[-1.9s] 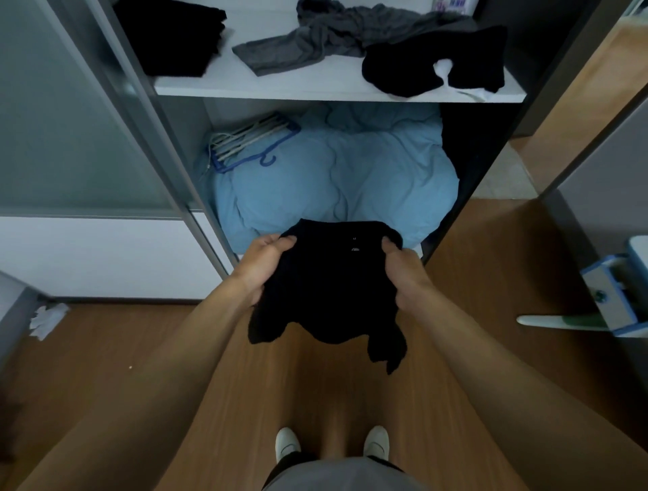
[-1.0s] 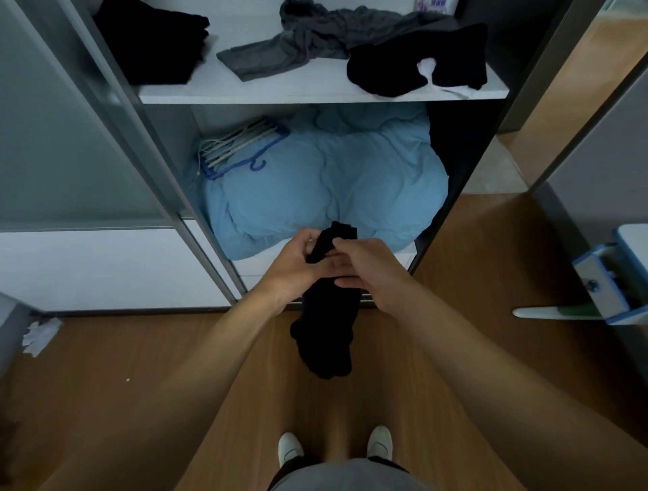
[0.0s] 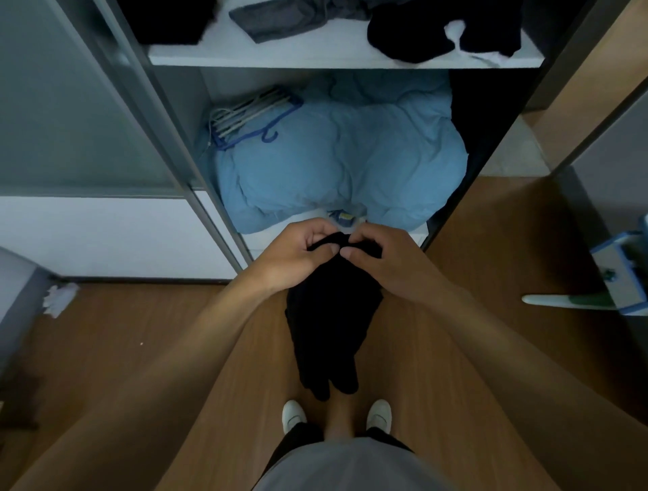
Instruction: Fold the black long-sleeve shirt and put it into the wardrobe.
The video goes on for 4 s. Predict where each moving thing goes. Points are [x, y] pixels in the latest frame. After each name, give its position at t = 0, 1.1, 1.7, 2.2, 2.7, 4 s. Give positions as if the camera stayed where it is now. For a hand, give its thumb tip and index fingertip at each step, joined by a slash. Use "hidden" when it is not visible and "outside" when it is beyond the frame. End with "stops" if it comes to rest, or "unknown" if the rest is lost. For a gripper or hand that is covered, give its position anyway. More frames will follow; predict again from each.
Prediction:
black long-sleeve shirt: [332, 309] [345, 275] [333, 295] [320, 302] [337, 295] [322, 294]
left hand: [334, 245]/[343, 244] [311, 282]/[304, 288] [296, 283]/[296, 285] [278, 281]/[282, 270] [301, 317]/[298, 308] [261, 311]/[265, 307]
right hand: [343, 249]/[347, 248] [328, 202]/[330, 208] [323, 227]/[322, 231] [331, 264]/[339, 270] [341, 228]/[344, 234] [316, 243]/[316, 245]

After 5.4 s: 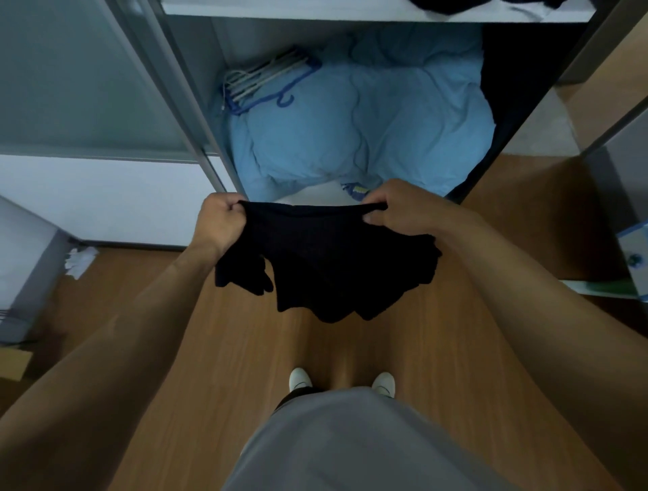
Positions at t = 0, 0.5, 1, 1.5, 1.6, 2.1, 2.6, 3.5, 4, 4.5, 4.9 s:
black long-sleeve shirt: [329, 255] [302, 262] [335, 288] [345, 297] [343, 297] [350, 286] [358, 297] [359, 302] [353, 295] [356, 288] [373, 278]
left hand: [232, 213]/[249, 222] [246, 216]/[248, 225] [275, 236]/[291, 245] [321, 244]/[329, 240] [326, 250]/[330, 255] [318, 242]/[327, 243] [325, 272]/[338, 235] [319, 287]/[331, 284] [332, 259]/[334, 246] [330, 251]/[350, 256] [344, 252]/[352, 269]
right hand: [364, 216]/[361, 222] [322, 227]/[340, 245] [359, 267]/[354, 281] [353, 264]/[339, 271] [352, 263]/[327, 266] [348, 253]/[316, 236] [357, 265]/[323, 259] [373, 259]/[352, 259] [361, 270]/[337, 271] [363, 259]/[330, 243] [373, 226]/[352, 220]

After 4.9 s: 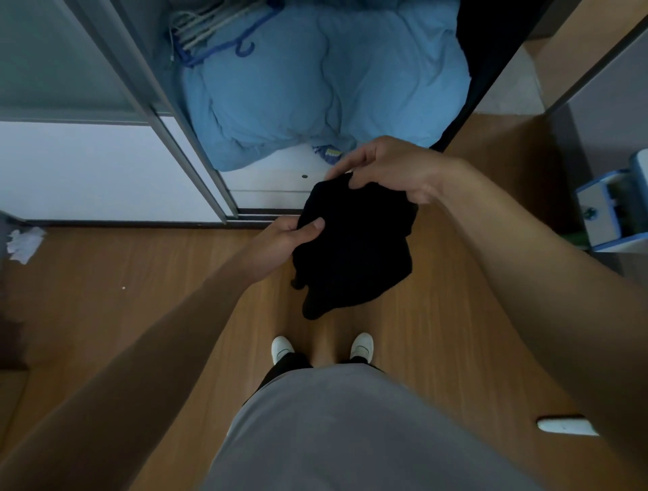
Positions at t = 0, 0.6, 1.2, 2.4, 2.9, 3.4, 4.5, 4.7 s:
black long-sleeve shirt: [354, 243] [318, 235] [316, 237] [315, 225] [337, 241] [334, 235] [327, 225] [320, 214]
left hand: [322, 217]/[332, 235] [293, 167]/[319, 179] [278, 176]/[281, 191] [302, 161]/[312, 180] [320, 210]/[324, 215] [303, 166]/[317, 188] [296, 181]/[302, 198] [275, 167]/[293, 180]
right hand: [352, 187]/[329, 181] [347, 210]/[331, 234] [355, 227]/[356, 229] [318, 241]/[314, 214] [331, 210]/[330, 209] [373, 207]/[357, 209] [388, 159]/[385, 188] [367, 183]/[353, 191]

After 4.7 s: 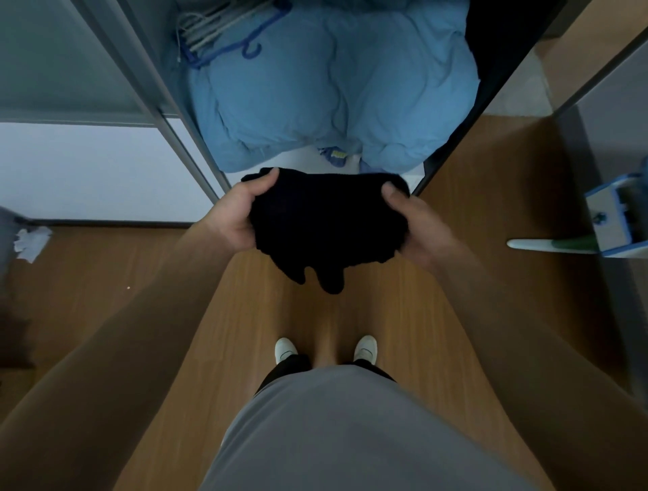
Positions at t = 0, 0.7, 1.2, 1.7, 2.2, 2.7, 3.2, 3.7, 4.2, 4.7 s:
black long-sleeve shirt: [328, 221] [266, 231] [277, 222] [262, 230] [245, 180] [253, 189] [259, 216] [277, 171] outside outside
left hand: [283, 172]/[300, 186] [230, 177]/[240, 189] [219, 224]/[228, 178] [218, 193]/[222, 194] [167, 148]/[182, 147] [191, 134]/[216, 144] [195, 195]/[208, 193] [231, 152]/[226, 100] outside outside
right hand: [376, 190]/[361, 197] [308, 206]/[305, 202] [309, 214]/[307, 182] [315, 200]/[302, 185] [288, 154]/[287, 154] [308, 131]/[291, 145] [295, 194]/[300, 196] [323, 189]/[329, 144] outside outside

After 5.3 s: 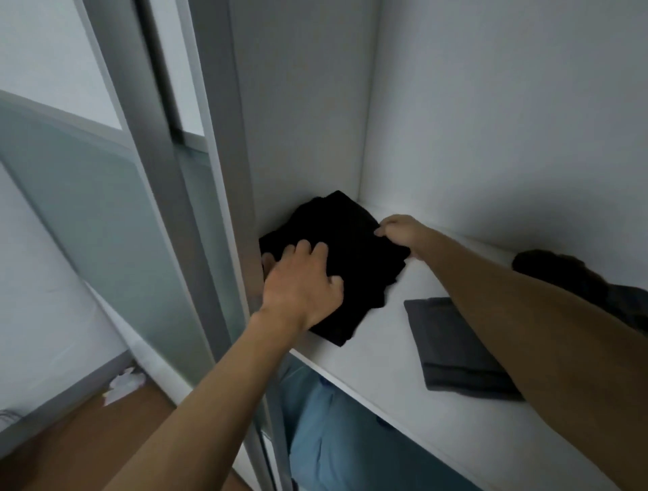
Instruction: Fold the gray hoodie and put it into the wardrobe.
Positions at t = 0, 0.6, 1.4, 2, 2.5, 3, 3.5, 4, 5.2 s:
black long-sleeve shirt: [344, 258] [330, 261] stops
gray hoodie: [466, 349] [625, 349] outside outside outside hidden hidden hidden hidden
left hand: [333, 275]/[323, 262] [523, 304]/[519, 296] [646, 349]/outside outside/[622, 331] outside unknown
right hand: [375, 234]/[377, 237] [595, 264]/[592, 268] outside outside outside unknown

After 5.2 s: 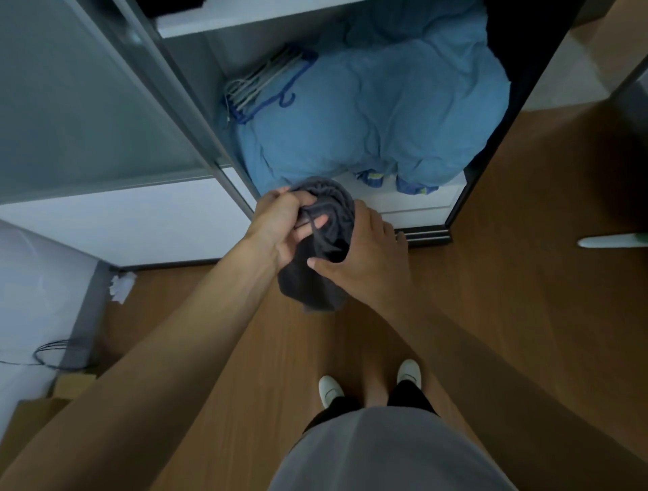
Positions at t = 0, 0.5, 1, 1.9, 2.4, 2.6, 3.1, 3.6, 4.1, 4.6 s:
gray hoodie: [322, 238] [329, 247] [360, 266] [367, 274] [348, 275] [366, 299] [342, 280] [345, 283] [341, 275] [349, 281]
left hand: [312, 202]/[308, 192] [286, 211]/[283, 213] [338, 245]/[338, 230] [348, 262]/[345, 265] [296, 197]/[324, 214] [336, 279]/[339, 272] [295, 237]/[321, 251] [296, 239]/[319, 248] [296, 229]/[317, 236] [300, 238]/[302, 236]
right hand: [308, 260]/[350, 205] [370, 226]/[361, 198] [383, 233]/[370, 204] [393, 225]/[383, 229] [377, 242]/[379, 238] [378, 244]/[372, 254] [379, 248]/[373, 244] [385, 253]/[381, 247] [388, 251]/[377, 251] [392, 229]/[380, 232]

